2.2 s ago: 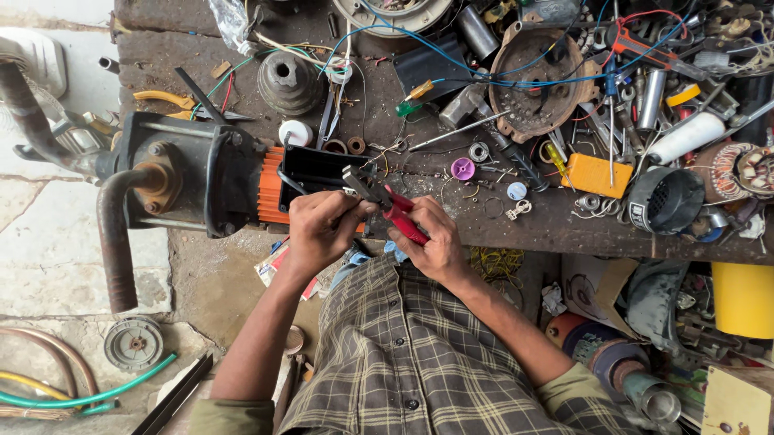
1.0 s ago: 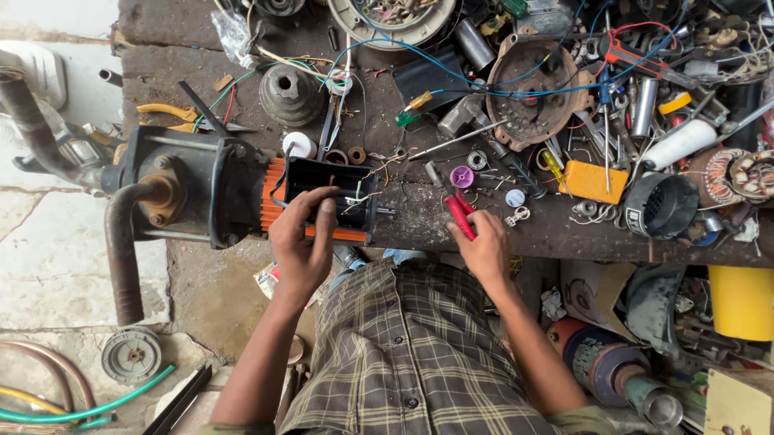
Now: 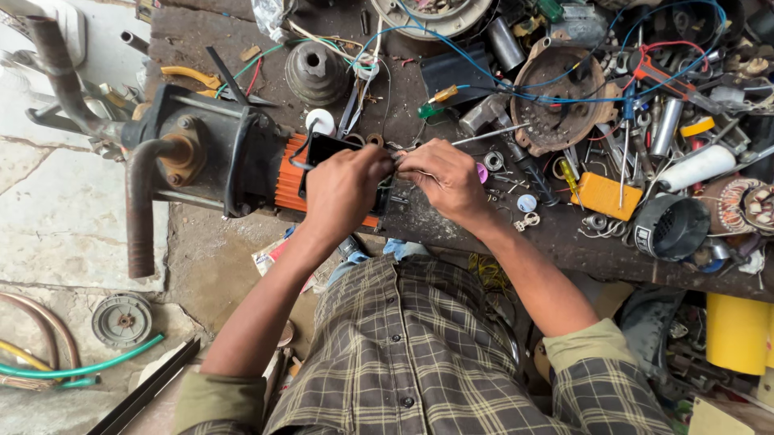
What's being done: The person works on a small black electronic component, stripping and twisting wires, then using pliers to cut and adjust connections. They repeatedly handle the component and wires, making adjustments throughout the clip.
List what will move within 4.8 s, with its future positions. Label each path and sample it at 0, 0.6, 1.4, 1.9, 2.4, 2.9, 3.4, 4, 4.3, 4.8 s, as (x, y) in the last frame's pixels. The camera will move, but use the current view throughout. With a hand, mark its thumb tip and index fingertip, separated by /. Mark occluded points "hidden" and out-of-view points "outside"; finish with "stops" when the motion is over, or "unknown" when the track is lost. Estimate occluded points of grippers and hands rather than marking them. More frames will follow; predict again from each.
left hand: (382, 165)/(380, 160) (386, 181)/(386, 173) (397, 175)/(393, 165) (398, 172)/(391, 162) stops
right hand: (400, 176)/(401, 167) (401, 172)/(407, 162) (403, 163)/(397, 152) (396, 156)/(394, 147) (401, 159)/(394, 151) (396, 158)/(390, 151) stops

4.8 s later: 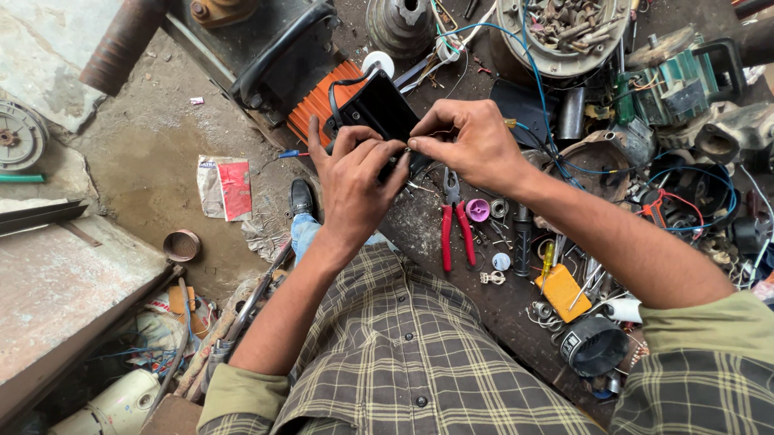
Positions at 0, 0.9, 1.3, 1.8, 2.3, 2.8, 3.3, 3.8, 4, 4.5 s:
right hand: (415, 142)/(417, 134) (425, 139)/(422, 127) (424, 157)/(410, 139) (419, 158)/(427, 150) (417, 158)/(417, 151) (422, 162)/(418, 146) (421, 158)/(416, 145) (435, 166)/(415, 146) (424, 160)/(408, 139) (413, 163)/(416, 156)

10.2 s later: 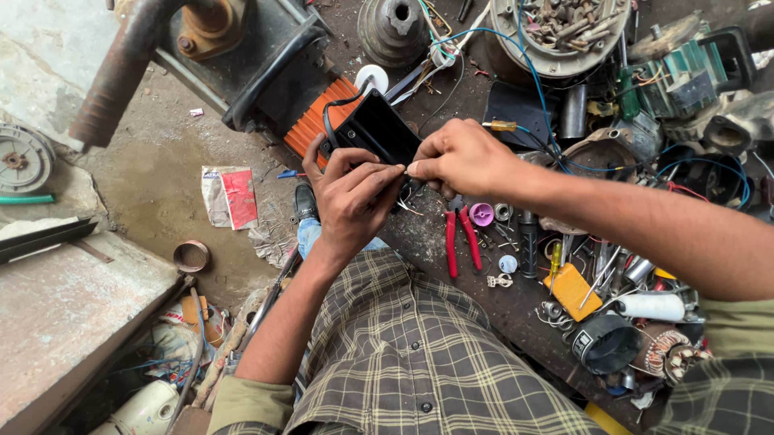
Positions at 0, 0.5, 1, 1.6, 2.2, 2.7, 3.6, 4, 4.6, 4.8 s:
red-handled pliers: (460, 227) (460, 227) (460, 227) (460, 227) (460, 227) (460, 227) (460, 227) (460, 227) (476, 216) (479, 217)
thin motor lead wires: (405, 170) (404, 168) (406, 170) (404, 168) (405, 168) (420, 170) (431, 177) (436, 173) (465, 157) (470, 162)
left hand: (404, 179)/(402, 168) (403, 177)/(398, 169) (402, 178)/(399, 168) (401, 176)/(398, 167) (403, 175)/(399, 167) (410, 184)/(412, 168) (426, 187)/(425, 175) (402, 188)/(410, 178) (442, 164)/(439, 158) (450, 170)/(449, 163)
right hand: (413, 170)/(416, 166) (421, 172)/(420, 158) (417, 176)/(417, 162) (412, 166)/(419, 172) (424, 179)/(413, 160) (446, 172)/(438, 162) (436, 180)/(441, 173) (461, 184)/(463, 183) (449, 228)/(468, 222) (469, 230)/(476, 232)

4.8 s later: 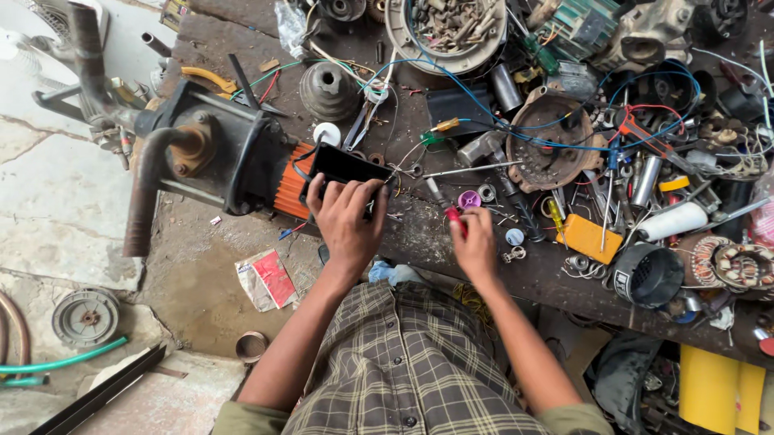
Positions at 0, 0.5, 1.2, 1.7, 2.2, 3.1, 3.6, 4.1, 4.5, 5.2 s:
red-handled pliers: (449, 209) (462, 203) (419, 190) (407, 187) (408, 185) (438, 168) (415, 154) (404, 137) stops
thin motor lead wires: (393, 175) (382, 172) (374, 179) (375, 181) (375, 179) (383, 177) (393, 180) (383, 180) stops
left hand: (383, 188)/(378, 183) (372, 184)/(368, 178) (365, 181)/(360, 176) (370, 184)/(362, 178) (372, 184)/(364, 178) (374, 186)/(370, 181) (380, 191)/(376, 182) stops
right hand: (453, 223)/(461, 222) (452, 228)/(465, 219) (433, 222)/(443, 204) (422, 211)/(433, 197) (414, 210)/(432, 203) (437, 195)/(449, 202) (415, 181)/(416, 168) (386, 181)/(390, 170) (387, 184)/(386, 173) (391, 187)/(392, 177)

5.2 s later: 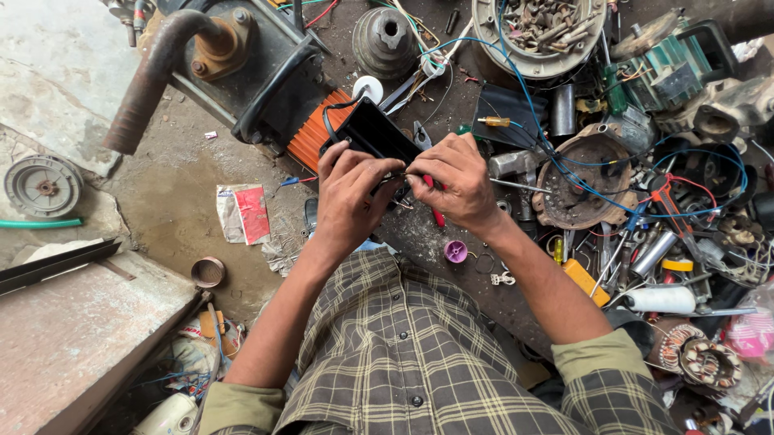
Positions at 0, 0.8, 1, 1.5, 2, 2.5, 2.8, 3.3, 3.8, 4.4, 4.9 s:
thin motor lead wires: (403, 174) (402, 178) (399, 183) (409, 185) (404, 171) (411, 182) (410, 178) (408, 185) (412, 193) (410, 192) (409, 181)
black power cable: (325, 110) (333, 153) (335, 165) (342, 165) (350, 165) (359, 184) (359, 183) (356, 191) (362, 185) (370, 168) (378, 152)
left hand: (399, 181)/(396, 166) (357, 174)/(365, 163) (372, 145)/(383, 138) (390, 167)/(394, 150) (362, 192)/(358, 166) (349, 187)/(345, 182) (352, 193)/(342, 165) (356, 201)/(351, 196) (383, 181)/(354, 205) (396, 169)/(380, 147) (370, 172)/(365, 159)

